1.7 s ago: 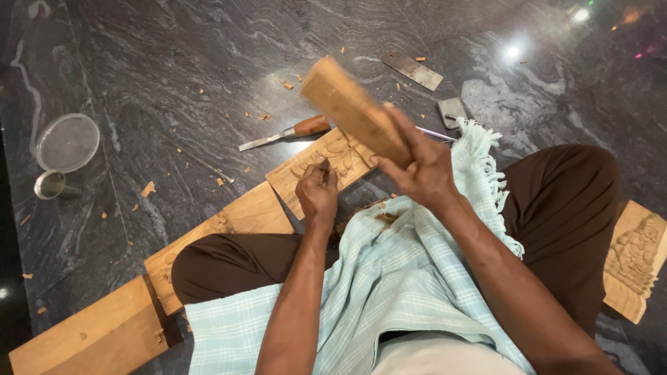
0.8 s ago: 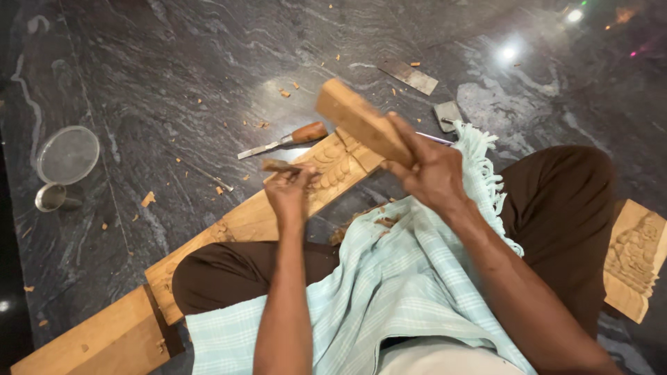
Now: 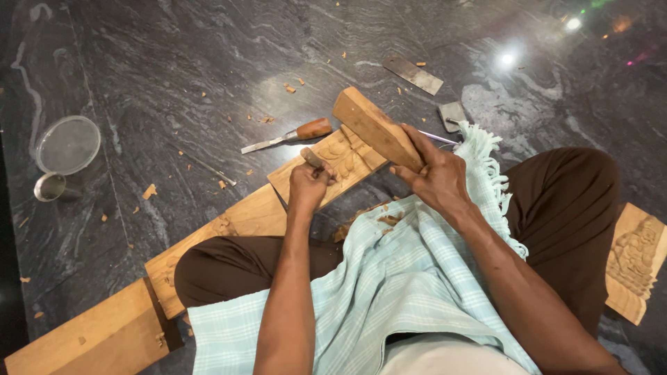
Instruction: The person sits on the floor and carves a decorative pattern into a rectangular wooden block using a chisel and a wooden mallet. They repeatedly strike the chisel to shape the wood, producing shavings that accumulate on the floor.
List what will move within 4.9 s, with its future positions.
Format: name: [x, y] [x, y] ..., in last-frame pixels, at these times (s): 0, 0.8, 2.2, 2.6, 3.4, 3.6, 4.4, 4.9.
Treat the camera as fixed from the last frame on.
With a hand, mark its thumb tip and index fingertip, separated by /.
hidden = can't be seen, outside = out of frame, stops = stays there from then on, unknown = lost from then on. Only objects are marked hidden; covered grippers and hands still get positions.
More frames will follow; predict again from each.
wooden mallet: [377, 129] [344, 132] [332, 150] [365, 125] [357, 126] [330, 156] [377, 129] [364, 129]
small carving chisel with brown handle: [315, 160] [315, 164] [324, 169] [325, 168] [320, 165] [323, 174] [306, 154] [319, 162]
right hand: [393, 172]/[406, 124] [366, 179]/[380, 124] [367, 178]/[355, 140] [383, 169]/[392, 120] [372, 171]/[385, 121] [368, 188]/[356, 145] [394, 172]/[407, 124] [383, 175]/[395, 121]

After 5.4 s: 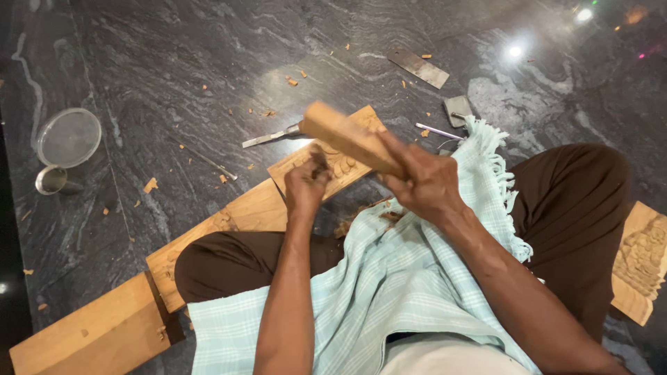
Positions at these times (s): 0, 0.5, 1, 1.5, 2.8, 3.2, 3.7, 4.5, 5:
wooden mallet: [353, 139] [363, 124] [358, 140] [365, 129] [364, 135] [352, 142] [363, 132] [359, 137] [357, 140]
small carving chisel with brown handle: [318, 158] [326, 158] [312, 154] [316, 154] [313, 150] [323, 158] [301, 152] [307, 154] [309, 155]
left hand: [326, 172]/[327, 169] [332, 168]/[330, 160] [327, 166]/[325, 166] [330, 166]/[328, 165] [327, 167]/[327, 164] [328, 170]/[333, 160] [311, 168]/[315, 162] [322, 167]/[322, 163] [321, 168]/[323, 164]
right hand: [375, 175]/[378, 130] [385, 168]/[399, 115] [381, 177]/[384, 130] [391, 170]/[395, 119] [387, 177]/[393, 126] [374, 178]/[377, 134] [385, 175]/[391, 125] [386, 180]/[389, 129] [382, 181]/[388, 132]

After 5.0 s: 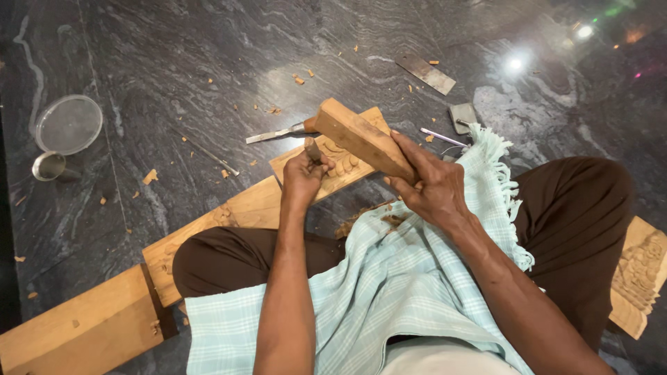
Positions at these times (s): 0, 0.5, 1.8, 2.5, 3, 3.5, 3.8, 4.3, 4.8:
wooden mallet: [365, 140] [366, 138] [351, 120] [342, 134] [347, 130] [333, 149] [334, 135] [373, 123] [360, 122]
small carving chisel with brown handle: [314, 152] [309, 155] [312, 157] [314, 157] [314, 157] [319, 167] [321, 162] [304, 155] [313, 158]
right hand: [388, 182]/[397, 133] [390, 182]/[399, 133] [375, 168]/[383, 112] [371, 178]/[372, 125] [374, 175]/[378, 122] [368, 180]/[360, 141] [371, 177]/[367, 130] [389, 167]/[400, 116] [380, 170]/[393, 117]

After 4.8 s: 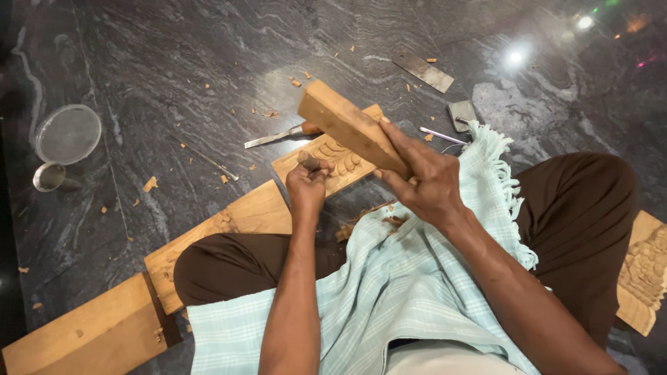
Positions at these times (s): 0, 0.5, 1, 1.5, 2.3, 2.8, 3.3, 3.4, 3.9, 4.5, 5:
wooden mallet: [353, 127] [329, 149] [366, 124] [349, 128] [372, 118] [348, 132] [331, 144] [334, 148] [369, 124] [348, 140] [343, 142]
small carving chisel with brown handle: [311, 162] [320, 167] [301, 161] [317, 164] [304, 161] [316, 162] [321, 164] [324, 166] [308, 157] [323, 160] [326, 161]
right hand: [376, 174]/[385, 121] [367, 175]/[352, 137] [390, 172]/[398, 118] [374, 178]/[383, 124] [393, 167]/[408, 114] [375, 178]/[381, 128] [368, 180]/[359, 137] [373, 181]/[359, 140] [390, 172]/[399, 120] [382, 180]/[377, 136] [378, 180]/[370, 138]

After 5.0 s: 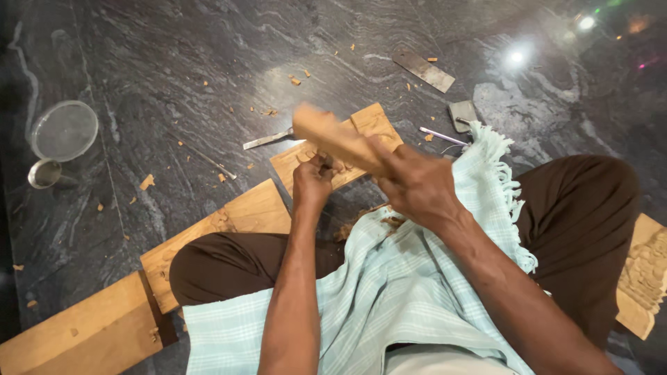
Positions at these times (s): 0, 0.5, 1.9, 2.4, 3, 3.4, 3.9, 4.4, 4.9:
wooden mallet: [342, 141] [362, 128] [377, 125] [394, 104] [445, 130] [427, 132] [422, 129] [381, 115] [372, 129]
small carving chisel with brown handle: [324, 159] [312, 156] [302, 151] [255, 118] [323, 135] [324, 138] [325, 140] [323, 139] [331, 148]
left hand: [331, 169]/[334, 164] [330, 166]/[331, 162] [290, 166]/[290, 165] [268, 130]/[274, 130] [329, 156]/[328, 154] [330, 160]/[331, 157] [327, 162]/[331, 157] [327, 162]/[331, 154] [332, 162]/[332, 151]
right hand: [376, 179]/[369, 136] [388, 173]/[392, 123] [386, 162]/[403, 143] [393, 144]/[408, 134] [435, 172]/[441, 167] [424, 177]/[431, 166] [419, 177]/[428, 164] [389, 172]/[406, 142] [387, 179]/[406, 152]

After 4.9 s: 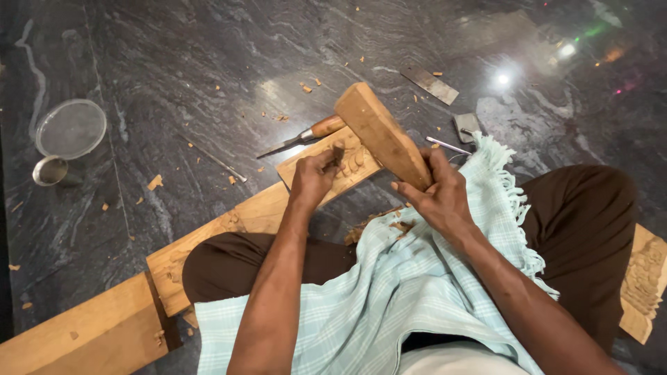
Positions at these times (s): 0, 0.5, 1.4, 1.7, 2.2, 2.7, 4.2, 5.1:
wooden mallet: [382, 136] [392, 136] [352, 125] [354, 102] [367, 124] [391, 126] [349, 140] [388, 138]
small carving chisel with brown handle: [338, 154] [322, 146] [329, 148] [328, 147] [333, 165] [307, 146] [328, 157] [316, 145]
left hand: [337, 168]/[338, 157] [334, 165]/[334, 161] [338, 163]/[330, 163] [338, 163]/[333, 158] [337, 171]/[340, 163] [320, 160]/[322, 154] [334, 165]/[332, 161] [326, 162]/[330, 155]
right hand: [395, 185]/[414, 159] [402, 186]/[419, 162] [385, 168]/[382, 118] [375, 152]/[390, 96] [384, 166]/[397, 119] [400, 176]/[422, 124] [382, 175]/[374, 135] [396, 182]/[414, 134]

